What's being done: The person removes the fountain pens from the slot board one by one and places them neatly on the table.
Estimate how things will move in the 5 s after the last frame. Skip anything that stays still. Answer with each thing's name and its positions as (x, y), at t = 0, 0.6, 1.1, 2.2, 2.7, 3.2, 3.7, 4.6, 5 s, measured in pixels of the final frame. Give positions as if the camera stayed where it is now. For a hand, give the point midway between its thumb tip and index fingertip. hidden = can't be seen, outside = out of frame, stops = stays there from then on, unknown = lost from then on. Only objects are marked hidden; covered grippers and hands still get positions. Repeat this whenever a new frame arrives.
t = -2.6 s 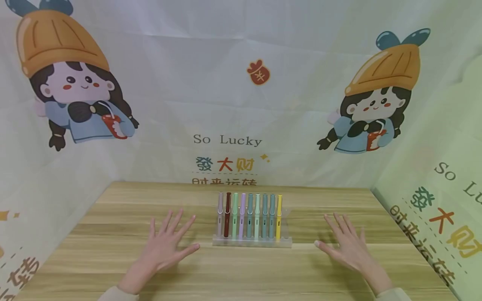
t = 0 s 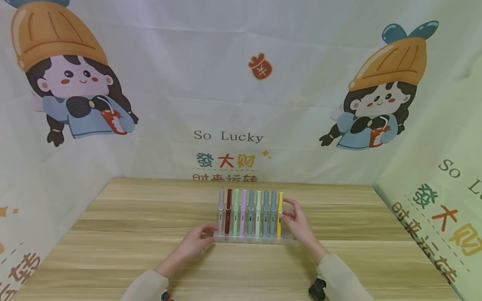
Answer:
yellow fountain pen: (279, 215) (281, 215) (283, 211) (304, 228) (302, 233) (300, 231) (300, 232) (301, 242) (301, 242)
right hand: (274, 203) (274, 202) (276, 198) (294, 213) (291, 217) (288, 218) (288, 219) (280, 209) (270, 207)

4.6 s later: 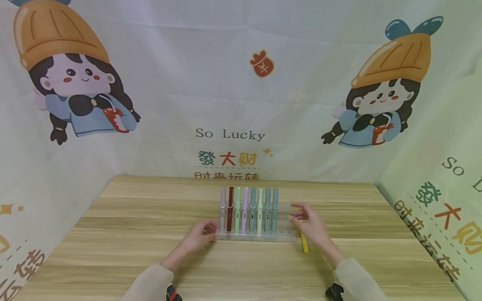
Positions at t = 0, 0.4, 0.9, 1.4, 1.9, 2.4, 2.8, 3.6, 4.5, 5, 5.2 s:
gray-blue fountain pen: (275, 212) (275, 212) (275, 212) (275, 211) (277, 206) (287, 209) (300, 214) (310, 227) stops
right hand: (282, 207) (272, 205) (267, 204) (267, 203) (270, 197) (278, 199) (290, 203) (297, 215) stops

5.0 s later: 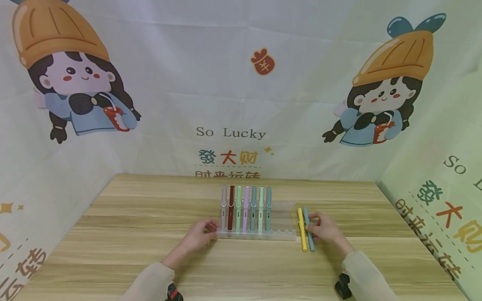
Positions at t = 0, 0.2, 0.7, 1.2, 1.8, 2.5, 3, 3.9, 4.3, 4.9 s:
gray-blue fountain pen: (268, 210) (268, 210) (268, 210) (268, 210) (268, 210) (268, 210) (269, 209) (287, 205) (301, 207) (314, 219)
right hand: (297, 218) (297, 217) (297, 216) (290, 207) (268, 205) (262, 204) (263, 202) (280, 197) (291, 199) (304, 208)

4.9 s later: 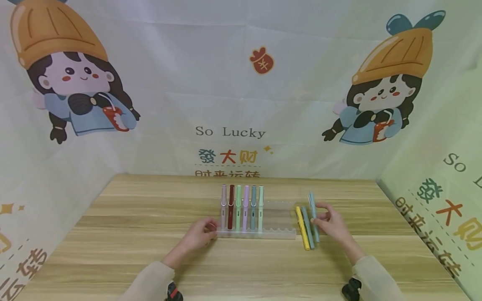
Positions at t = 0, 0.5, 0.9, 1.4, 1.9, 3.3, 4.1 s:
gray-blue fountain pen: (314, 217) (316, 225) (316, 227) (314, 227) (315, 232) stops
right hand: (304, 207) (304, 215) (303, 218) (303, 218) (302, 207) (257, 206) (256, 203)

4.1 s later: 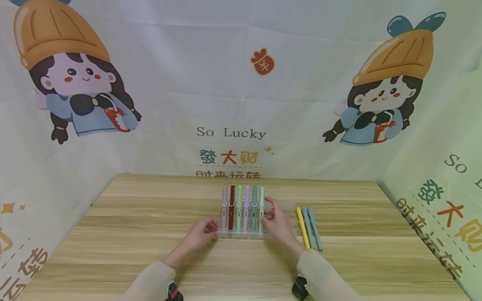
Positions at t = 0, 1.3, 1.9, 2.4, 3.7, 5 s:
pale mint fountain pen: (261, 209) (284, 206) (301, 208) (313, 217) (323, 228) (321, 229)
right hand: (257, 204) (276, 199) (291, 201) (302, 208) (310, 220) (303, 212)

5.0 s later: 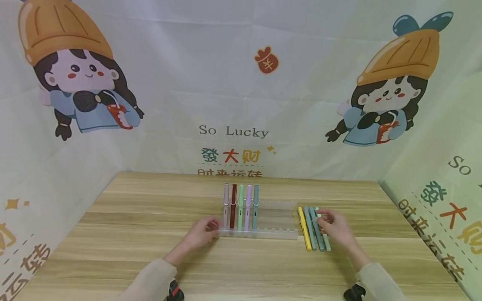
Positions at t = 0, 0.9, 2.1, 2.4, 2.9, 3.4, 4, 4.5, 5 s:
gray-blue fountain pen: (255, 208) (255, 208) (255, 209) (255, 208) (257, 205) (268, 206) (283, 209) (299, 210) (317, 216)
right hand: (305, 211) (268, 212) (251, 203) (251, 202) (252, 197) (261, 198) (275, 201) (290, 201) (305, 205)

